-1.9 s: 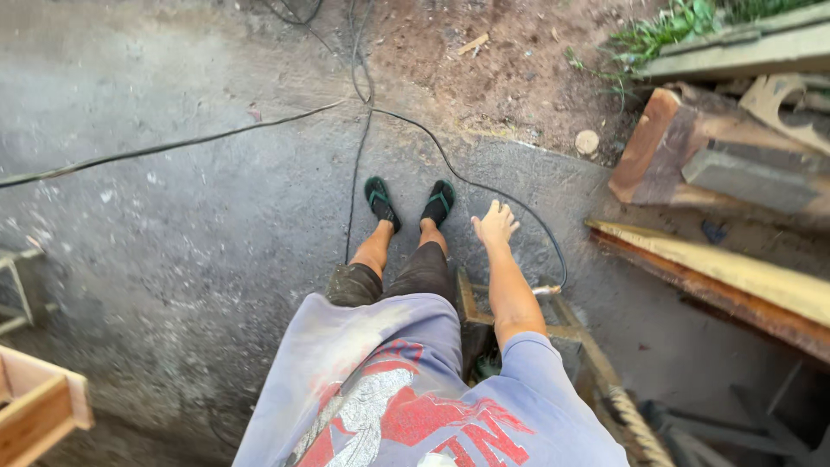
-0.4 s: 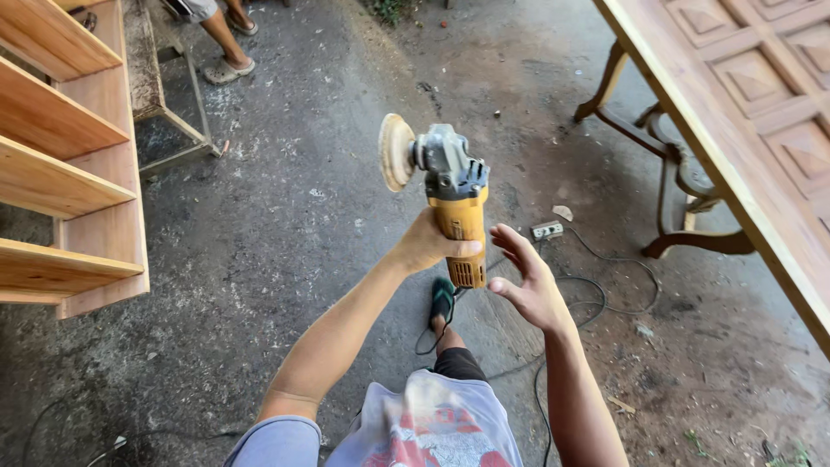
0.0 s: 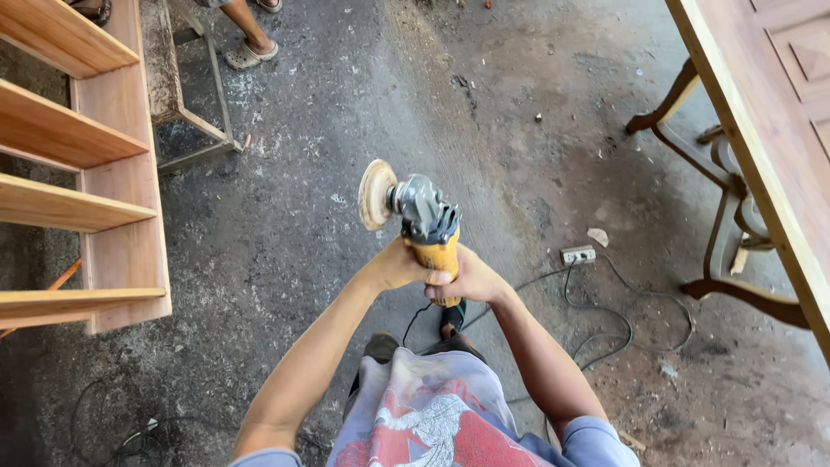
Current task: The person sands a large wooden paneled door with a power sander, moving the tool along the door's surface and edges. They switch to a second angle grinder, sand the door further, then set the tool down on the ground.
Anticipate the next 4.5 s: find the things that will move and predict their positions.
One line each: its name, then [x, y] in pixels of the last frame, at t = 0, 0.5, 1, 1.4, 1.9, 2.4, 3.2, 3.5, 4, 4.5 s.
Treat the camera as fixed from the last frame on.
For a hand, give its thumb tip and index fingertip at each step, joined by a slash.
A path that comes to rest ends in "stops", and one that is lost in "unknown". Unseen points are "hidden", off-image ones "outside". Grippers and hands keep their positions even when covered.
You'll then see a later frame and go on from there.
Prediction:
yellow angle grinder with sanding disc: [429, 236] [389, 112] outside outside outside outside outside outside outside outside
left hand: [446, 281]/[448, 245] [399, 137]/[407, 119] [527, 10]/outside [553, 14]/[567, 12] outside outside outside outside outside outside
right hand: [429, 293]/[418, 252] [382, 153]/[382, 126] [501, 12]/outside outside outside outside outside outside outside outside

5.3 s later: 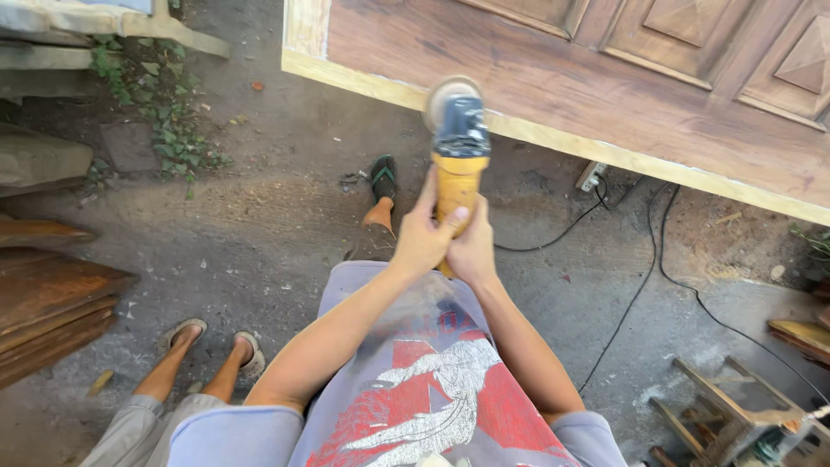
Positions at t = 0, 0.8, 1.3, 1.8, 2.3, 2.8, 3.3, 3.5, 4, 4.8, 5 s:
yellow angle grinder with sanding disc: [459, 166] [315, 118] [381, 109] [519, 190] [597, 202] [639, 219] [644, 216] [723, 241] [758, 242] [750, 244] [799, 254]
left hand: [462, 209]/[434, 163] [343, 164]/[313, 122] [401, 158]/[381, 114] [527, 236]/[497, 192] [594, 244]/[565, 196] [635, 260]/[604, 207] [648, 258]/[616, 213] [724, 281]/[693, 234] [767, 281]/[740, 235] [768, 287]/[740, 242] [808, 294]/[780, 251]
right hand: [435, 219]/[460, 193] [329, 182]/[355, 140] [380, 179]/[407, 140] [501, 244]/[530, 214] [564, 247]/[589, 223] [597, 258]/[619, 240] [620, 265]/[645, 239] [697, 280]/[717, 262] [727, 281]/[742, 261] [734, 289]/[747, 263] [776, 298]/[791, 274]

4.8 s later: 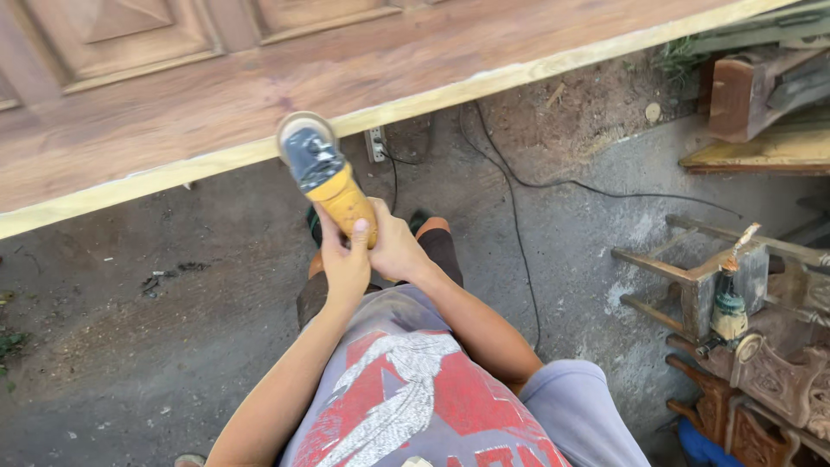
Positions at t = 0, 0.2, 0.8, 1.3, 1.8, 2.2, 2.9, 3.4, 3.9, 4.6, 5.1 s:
yellow angle grinder with sanding disc: [332, 187] [407, 160] [561, 118] [448, 131] [628, 93] [567, 96] [571, 94] [669, 69] [765, 51] [804, 41] [791, 49]
left hand: [369, 220]/[328, 189] [433, 197]/[392, 167] [575, 157]/[532, 120] [482, 163]/[435, 137] [648, 128]/[600, 98] [598, 128]/[548, 109] [599, 129]/[555, 103] [690, 103]/[638, 80] [792, 81]/[738, 59] outside/[779, 42] [819, 76]/[766, 51]
right hand: [356, 237]/[368, 199] [415, 217]/[431, 179] [545, 170]/[557, 145] [460, 185]/[472, 150] [614, 143]/[627, 120] [583, 150]/[584, 118] [586, 148]/[587, 113] [671, 118]/[678, 94] [762, 96]/[766, 76] [790, 85]/[792, 70] [783, 92]/[788, 69]

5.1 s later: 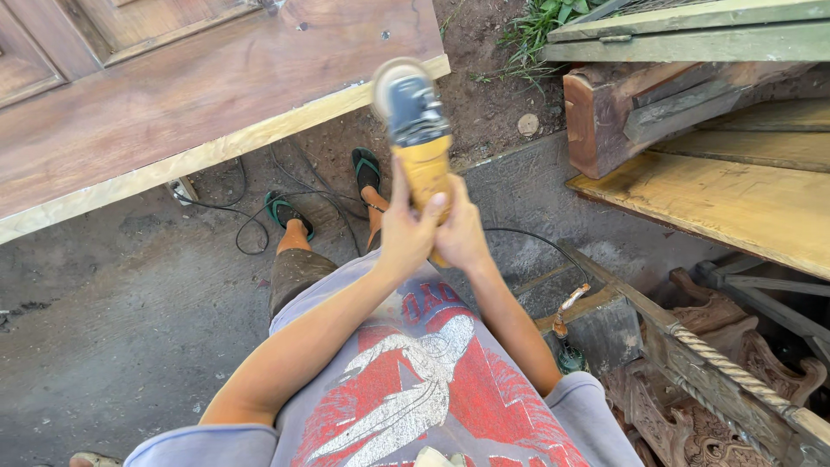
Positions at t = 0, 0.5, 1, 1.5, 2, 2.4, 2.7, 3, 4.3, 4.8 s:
yellow angle grinder with sanding disc: [423, 152] [414, 114] [400, 80] [266, 141] [320, 112] [368, 87] [366, 72] [362, 79] [287, 111] [98, 198]
left hand: [440, 196]/[396, 153] [429, 164]/[380, 119] [418, 140]/[365, 95] [306, 179]/[260, 158] [355, 155]/[306, 131] [397, 138]/[340, 103] [394, 124]/[336, 88] [391, 129]/[331, 93] [310, 161]/[257, 124] [126, 240]/[84, 212]
right hand: [417, 209]/[436, 173] [405, 181]/[427, 147] [397, 156]/[413, 121] [298, 208]/[305, 150] [337, 186]/[352, 132] [374, 164]/[393, 119] [374, 152]/[390, 109] [375, 158]/[388, 117] [315, 174]/[323, 146] [144, 259]/[146, 211]

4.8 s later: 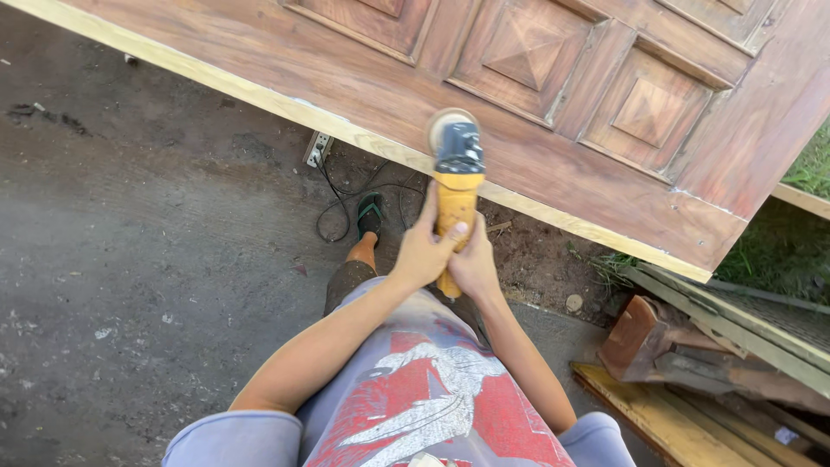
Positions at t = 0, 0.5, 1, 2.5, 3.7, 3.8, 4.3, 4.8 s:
yellow angle grinder with sanding disc: [458, 183] [445, 175] [412, 168] [458, 188] [356, 151] [314, 137] [446, 180] [279, 112]
left hand: [464, 226]/[430, 179] [447, 219]/[418, 171] [421, 215]/[393, 173] [457, 231]/[430, 180] [347, 201]/[328, 149] [318, 179]/[294, 134] [429, 223]/[419, 166] [270, 156]/[253, 105]
right hand: [436, 238]/[461, 209] [417, 228]/[447, 204] [395, 224]/[428, 193] [430, 236]/[448, 210] [315, 197]/[350, 175] [295, 194]/[333, 166] [407, 222]/[427, 206] [251, 165]/[280, 144]

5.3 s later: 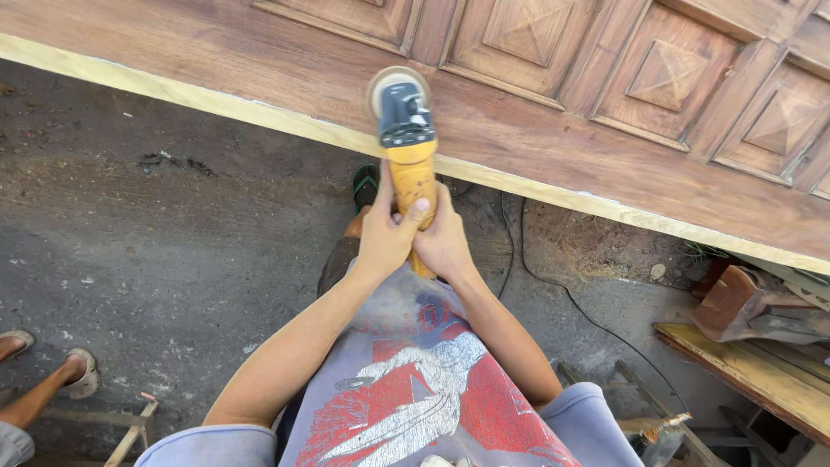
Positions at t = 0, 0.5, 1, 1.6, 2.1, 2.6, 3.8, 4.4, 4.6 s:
yellow angle grinder with sanding disc: [410, 154] [424, 157] [412, 159] [442, 171] [570, 207] [362, 142] [423, 164] [469, 205] [399, 171]
left hand: [424, 203]/[387, 155] [435, 207]/[397, 161] [433, 208]/[397, 161] [462, 220]/[428, 172] [559, 250]/[540, 189] [361, 195]/[329, 139] [412, 214]/[391, 154] [453, 250]/[439, 190] [399, 218]/[368, 160]
right hand: [396, 215]/[422, 182] [404, 216]/[430, 187] [402, 221]/[425, 189] [437, 231]/[461, 200] [525, 244]/[539, 224] [339, 201]/[364, 173] [382, 212]/[406, 188] [425, 247]/[450, 229] [375, 227]/[394, 198]

